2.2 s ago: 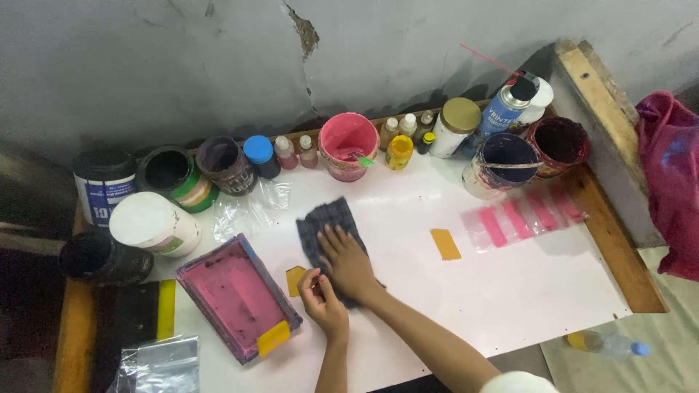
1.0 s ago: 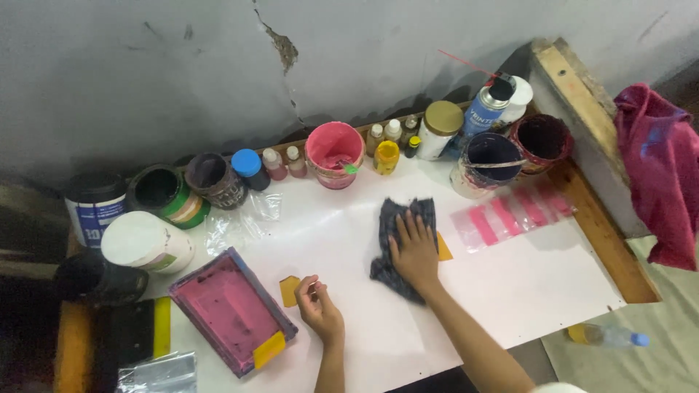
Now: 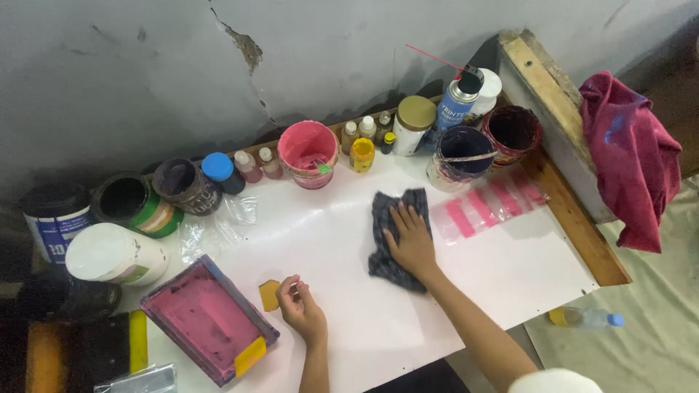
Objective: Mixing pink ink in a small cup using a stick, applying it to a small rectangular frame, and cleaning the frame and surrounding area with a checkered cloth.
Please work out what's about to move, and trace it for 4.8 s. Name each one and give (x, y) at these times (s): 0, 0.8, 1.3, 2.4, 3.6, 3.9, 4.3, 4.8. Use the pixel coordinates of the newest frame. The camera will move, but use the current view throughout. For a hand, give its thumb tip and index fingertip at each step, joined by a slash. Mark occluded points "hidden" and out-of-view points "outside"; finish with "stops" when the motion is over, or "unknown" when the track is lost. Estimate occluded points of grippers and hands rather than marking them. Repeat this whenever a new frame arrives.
dark checkered cloth: (400, 239) (408, 274) (394, 241) (383, 262) (307, 265) (330, 246) (317, 254) (371, 272)
right hand: (386, 231)/(392, 208) (386, 254)/(399, 226) (378, 223)/(388, 196) (359, 247)/(363, 217) (284, 259)/(277, 239) (305, 229)/(300, 210) (288, 244)/(292, 215) (353, 248)/(375, 224)

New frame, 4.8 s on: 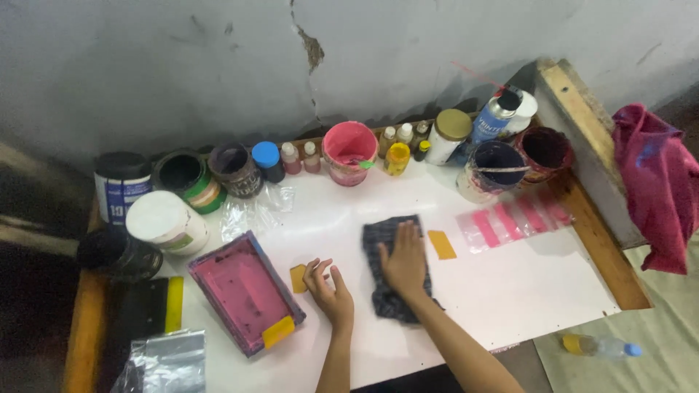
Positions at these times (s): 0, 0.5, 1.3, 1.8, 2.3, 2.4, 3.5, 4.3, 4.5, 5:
dark checkered cloth: (396, 270) (339, 246) (408, 319) (493, 321) (411, 340) (405, 341) (432, 326) (403, 318) (355, 328) (368, 327)
left hand: (332, 269)/(332, 262) (338, 300)/(340, 292) (356, 300)/(351, 292) (351, 302)/(345, 296) (353, 300)/(348, 294) (353, 300)/(348, 295) (355, 306)/(352, 300) (347, 303)/(352, 313) (383, 308)/(374, 301) (357, 313)/(354, 304)
right hand: (381, 245)/(404, 225) (313, 233)/(318, 207) (382, 300)/(394, 270) (496, 300)/(498, 295) (384, 321)/(399, 291) (381, 332)/(387, 299) (409, 305)/(417, 277) (402, 288)/(399, 278) (362, 310)/(359, 291) (363, 290)/(357, 297)

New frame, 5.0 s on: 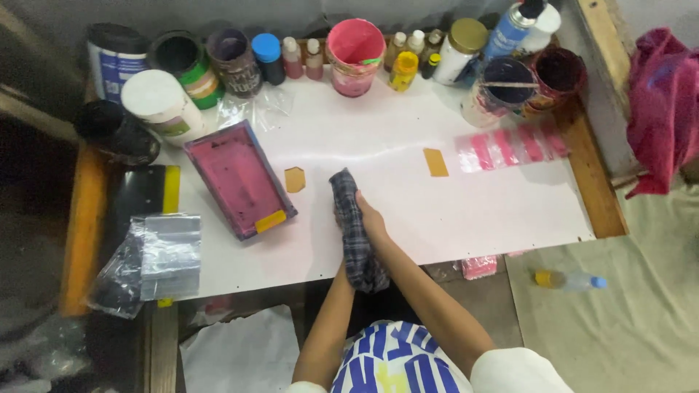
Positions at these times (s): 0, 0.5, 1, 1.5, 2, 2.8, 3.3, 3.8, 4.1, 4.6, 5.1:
dark checkered cloth: (356, 231) (365, 227) (358, 188) (343, 181) (330, 276) (407, 217) (412, 160) (408, 153) (403, 219) (483, 227) (487, 222)
left hand: (347, 221)/(345, 216) (326, 251)/(337, 232) (337, 225)/(341, 219) (331, 226)/(334, 220) (346, 264)/(349, 252) (350, 201)/(346, 190) (369, 212)/(360, 186) (375, 196)/(365, 173) (367, 172)/(365, 155) (369, 175)/(364, 159) (371, 178)/(365, 161)
right hand: (354, 189)/(348, 201) (350, 196)/(365, 174) (339, 149)/(347, 139) (322, 151)/(316, 137) (293, 268)/(280, 253) (401, 178)/(406, 162) (411, 125)/(421, 109) (406, 112)/(423, 103) (380, 185)/(391, 167) (488, 199)/(513, 195) (481, 209)/(487, 191)

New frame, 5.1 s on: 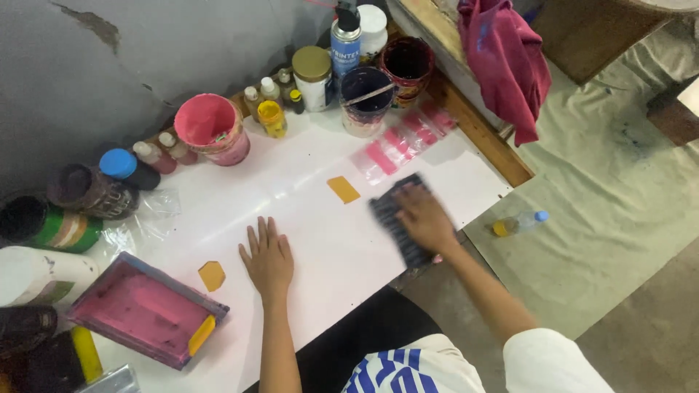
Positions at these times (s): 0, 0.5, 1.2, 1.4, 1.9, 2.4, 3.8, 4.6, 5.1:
dark checkered cloth: (407, 223) (418, 224) (442, 203) (437, 193) (427, 193) stops
pink ink cup: (212, 129) (212, 129) (212, 129) (212, 129) (212, 129) (212, 129) (236, 159) (241, 241) (247, 216)
green-handled mixing stick: (220, 139) (220, 139) (220, 139) (220, 139) (220, 139) (220, 139) (220, 139) (220, 139) (299, 221)
left hand: (282, 236)/(270, 220) (283, 235)/(271, 220) (282, 236)/(271, 221) (281, 235)/(270, 220) (283, 244)/(274, 228) (255, 220)/(240, 207) (263, 179)/(224, 178) (297, 246)/(233, 228) (285, 219)/(213, 208)
right hand: (397, 213)/(395, 193) (407, 197)/(427, 183) (412, 229)/(421, 192) (411, 190)/(439, 173) (378, 220)/(394, 192) (265, 214)/(268, 192) (272, 191)/(266, 168) (310, 259)/(305, 229) (285, 233)/(270, 221)

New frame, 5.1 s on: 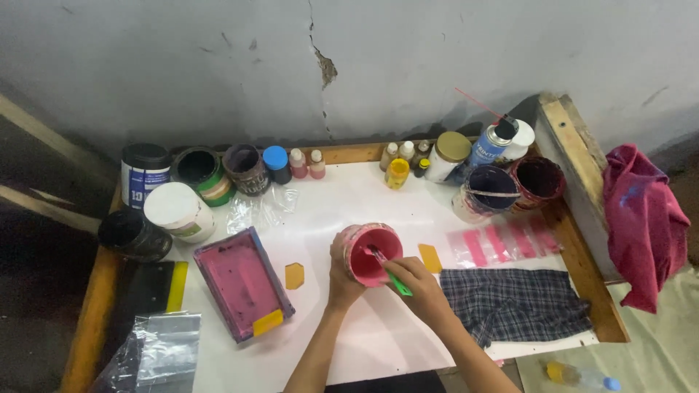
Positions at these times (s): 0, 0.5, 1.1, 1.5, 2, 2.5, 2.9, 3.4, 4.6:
pink ink cup: (371, 254) (368, 250) (367, 248) (377, 254) (377, 259) (381, 263) (384, 261) (382, 261) (374, 257)
green-handled mixing stick: (390, 272) (406, 266) (395, 257) (391, 262) (395, 274) (394, 274) (400, 275) (416, 269) (426, 283)
left hand: (389, 267)/(347, 234) (387, 272)/(352, 230) (388, 269)/(350, 229) (391, 274)/(355, 239) (392, 281)/(363, 237) (393, 285)/(359, 246) (398, 285)/(362, 241) (392, 274)/(364, 242) (379, 262)/(356, 248)
right hand: (385, 280)/(380, 265) (407, 270)/(403, 261) (416, 274)/(397, 265) (398, 272)/(384, 266) (412, 293)/(392, 282) (417, 294)/(393, 285) (415, 294)/(397, 293) (428, 280)/(405, 273) (434, 289)/(429, 284)

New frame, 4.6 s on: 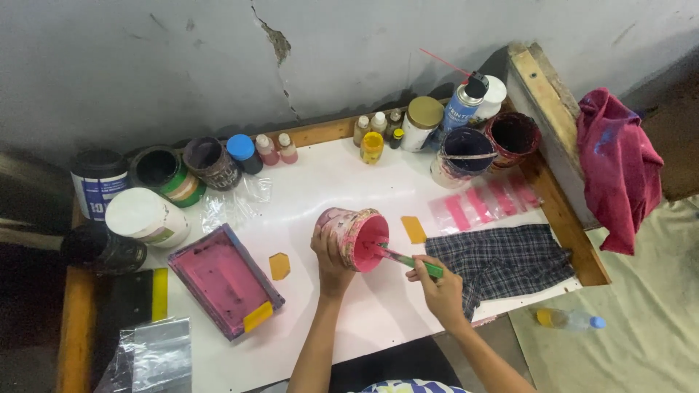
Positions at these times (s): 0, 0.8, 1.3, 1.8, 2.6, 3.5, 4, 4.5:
pink ink cup: (354, 239) (344, 235) (347, 237) (351, 237) (361, 230) (367, 223) stops
green-handled mixing stick: (406, 260) (402, 240) (387, 249) (392, 240) (395, 218) (417, 220) (405, 231) (403, 231)
left hand: (361, 242)/(335, 232) (359, 238)/(322, 229) (363, 238)/(323, 229) (361, 233)/(327, 225) (349, 261)/(352, 208) (359, 257)/(358, 200) stops
right hand: (418, 263)/(412, 258) (414, 251)/(409, 242) (393, 260)/(386, 256) (402, 252)/(392, 247) (419, 229)/(401, 228) (432, 230)/(422, 224) (419, 240)/(409, 233) (414, 240)/(404, 234)

